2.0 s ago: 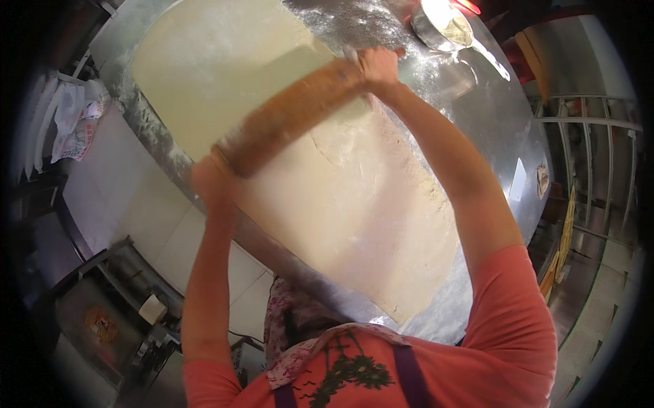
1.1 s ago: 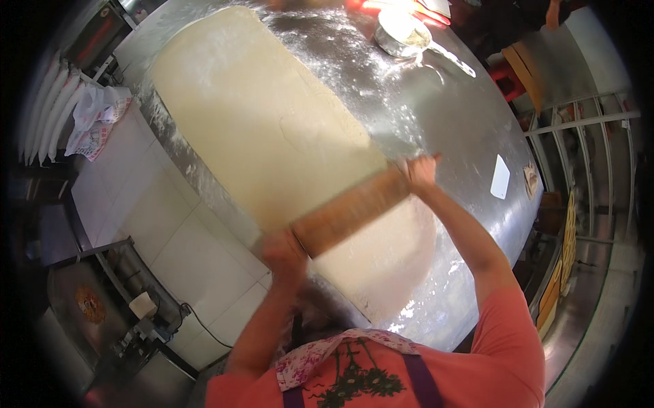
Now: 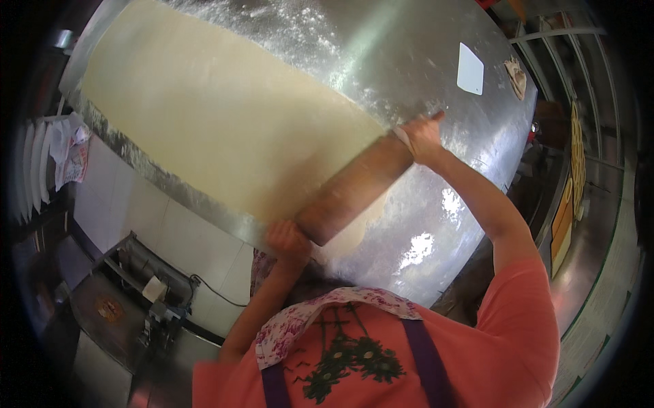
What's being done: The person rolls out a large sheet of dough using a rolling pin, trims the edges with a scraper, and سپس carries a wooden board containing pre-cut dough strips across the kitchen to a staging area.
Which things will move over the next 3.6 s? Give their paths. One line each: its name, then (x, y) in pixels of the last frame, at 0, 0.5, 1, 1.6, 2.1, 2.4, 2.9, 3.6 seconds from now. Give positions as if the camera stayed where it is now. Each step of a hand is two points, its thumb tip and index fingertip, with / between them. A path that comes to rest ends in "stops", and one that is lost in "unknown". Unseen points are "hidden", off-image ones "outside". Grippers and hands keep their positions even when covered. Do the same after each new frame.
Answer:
wooden rolling pin: (355, 189) (295, 220) (175, 106) (296, 217) (338, 233) (297, 196) (352, 236) (295, 152)
left hand: (295, 225)/(295, 234) (247, 253)/(237, 243) (121, 161)/(114, 150) (253, 263)/(246, 256) (280, 272)/(285, 274) (248, 242)/(237, 236) (316, 277)/(314, 281) (244, 210)/(252, 215)
right hand: (397, 133)/(398, 133) (325, 164)/(329, 158) (199, 40)/(205, 34) (320, 165)/(328, 159) (369, 181)/(371, 179) (317, 125)/(338, 129) (387, 181)/(394, 180) (324, 81)/(341, 86)

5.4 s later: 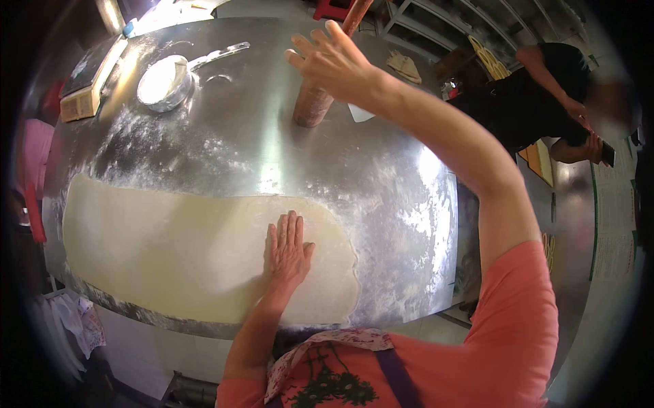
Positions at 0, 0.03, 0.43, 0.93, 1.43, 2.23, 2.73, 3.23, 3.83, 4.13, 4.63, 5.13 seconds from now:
white plastic dough scraper: (360, 112) (360, 112) (366, 99) (379, 217) (365, 242) (354, 238) (365, 290) (354, 292) (350, 290) (367, 299) (345, 328) (353, 273)
left hand: (311, 245)/(298, 219) (310, 244)/(297, 219) (313, 245)/(303, 220) (307, 244)/(301, 219) (326, 265)/(331, 242) (333, 273)/(344, 251) (334, 291)/(347, 270) (335, 293)/(346, 270) (334, 292)/(346, 266) (335, 293)/(346, 268) (332, 276)/(340, 250) (328, 256)/(332, 228)
right hand: (324, 75)/(304, 61) (314, 80)/(299, 65) (360, 108)/(376, 99) (380, 231)/(383, 225) (367, 265)/(368, 263) (355, 260)/(358, 256) (366, 311)/(367, 307) (353, 317)/(353, 309) (353, 310)/(353, 305) (368, 319)/(369, 312) (352, 334)/(350, 331) (352, 292)/(354, 290)

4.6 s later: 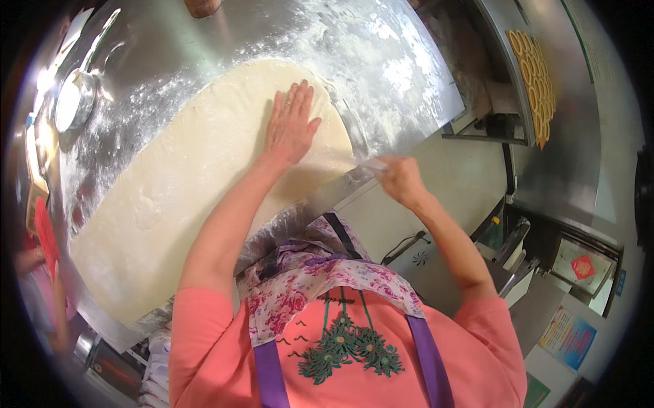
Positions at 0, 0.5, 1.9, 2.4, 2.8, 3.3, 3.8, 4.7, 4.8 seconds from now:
white plastic dough scraper: (366, 166) (339, 105) (345, 78) (322, 81) (341, 94) (384, 89) stops
left hand: (319, 118)/(309, 88) (302, 101)/(288, 73) (313, 101)/(290, 75) (315, 98)/(302, 68) (317, 96)/(305, 65) (329, 121)/(318, 90) (367, 151)/(363, 120) (343, 182)/(350, 158) (345, 182)/(350, 159)
right hand: (378, 169)/(374, 166) (350, 124)/(352, 122) (362, 90)/(366, 91) (335, 99)/(338, 102) (355, 114)/(357, 114) (392, 100)/(406, 91) (279, 125)/(254, 100) (283, 149)/(258, 127) (280, 150)/(257, 126)

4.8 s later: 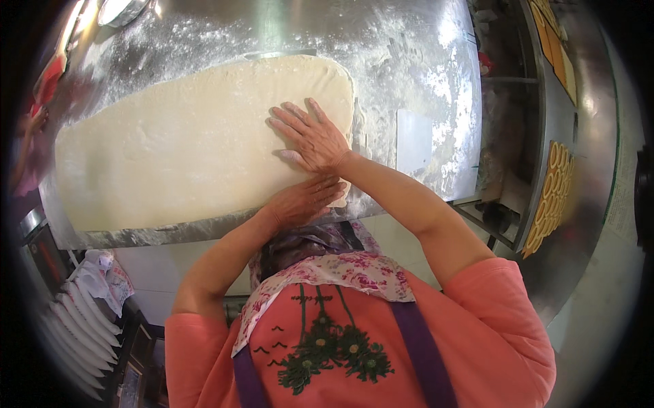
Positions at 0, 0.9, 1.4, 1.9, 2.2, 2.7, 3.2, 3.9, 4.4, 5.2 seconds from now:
white plastic dough scraper: (414, 141) (414, 141) (414, 141) (412, 130) (413, 131) (384, 109) (367, 116) (327, 218) (323, 197) (416, 56)
large sheet of dough: (204, 146) (197, 144) (200, 141) (190, 146) stops
left hand: (327, 209)/(342, 191) (299, 209)/(312, 201) (335, 200)/(345, 179) (352, 152)/(346, 119) (341, 137)/(332, 105) (336, 110)/(332, 79) (341, 112)/(339, 79) (345, 144)/(355, 114) (346, 157)/(357, 130) (242, 117)/(227, 98)
right hand: (282, 151)/(273, 117) (292, 179)/(286, 146) (294, 148)/(283, 117) (399, 151)/(432, 123) (396, 150)/(437, 125) (385, 126)/(392, 125) (370, 132)/(375, 132) (357, 224)/(355, 220) (365, 205)/(359, 202) (419, 58)/(421, 51)

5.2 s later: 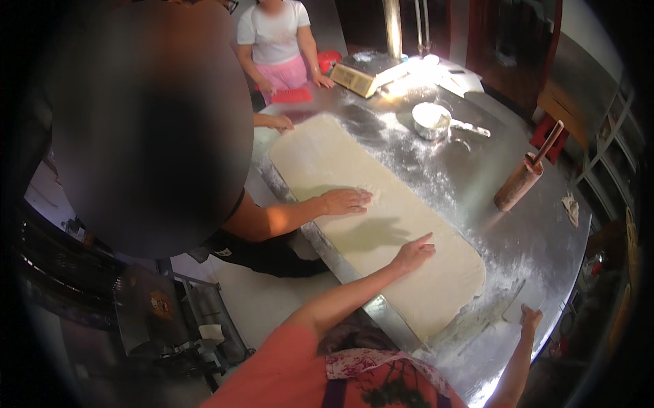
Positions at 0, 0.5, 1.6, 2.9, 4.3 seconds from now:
large sheet of dough: (373, 219) (373, 219) (380, 223) (378, 232) (389, 237)
left hand: (432, 251)/(431, 237) (438, 279)/(454, 259) (352, 258)/(340, 251) (410, 312)/(403, 317) (405, 253)/(404, 232)
right hand: (524, 306)/(528, 303) (448, 261)/(445, 251) (458, 246)/(470, 242) (482, 271)/(484, 265) (514, 312)/(535, 317)

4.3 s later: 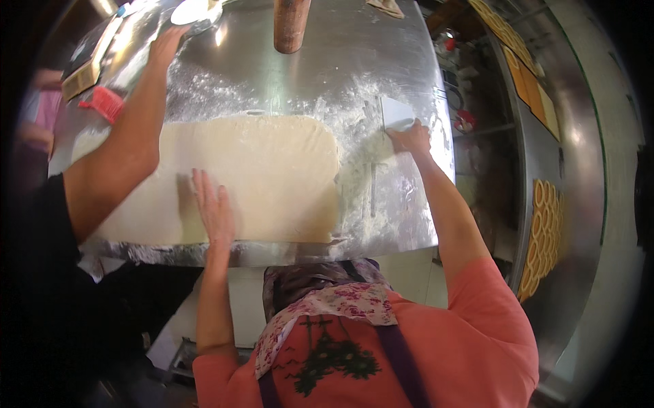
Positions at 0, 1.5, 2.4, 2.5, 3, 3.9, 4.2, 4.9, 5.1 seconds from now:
wooden rolling pin: (290, 22) (290, 22) (290, 22) (290, 22) (290, 22) (297, 17) (295, 79) (303, 215) (327, 223)
white plastic dough scraper: (398, 115) (429, 176) (393, 197) (387, 190) (405, 118) (398, 104) stops
left hand: (220, 189)/(202, 171) (281, 235)/(258, 222) (353, 239)/(353, 221) (350, 235)/(351, 218) (304, 203)/(285, 182) (294, 210)/(269, 197) (257, 198)/(233, 191) (279, 273)/(279, 257) (301, 279)/(303, 264)
right hand: (390, 132)/(418, 121) (430, 173)/(432, 171) (403, 205)/(409, 202) (401, 200)/(406, 198) (411, 118)/(415, 115) (324, 5)/outside (343, 66)/(312, 34) (294, 145)/(309, 141) (315, 152)/(329, 149)

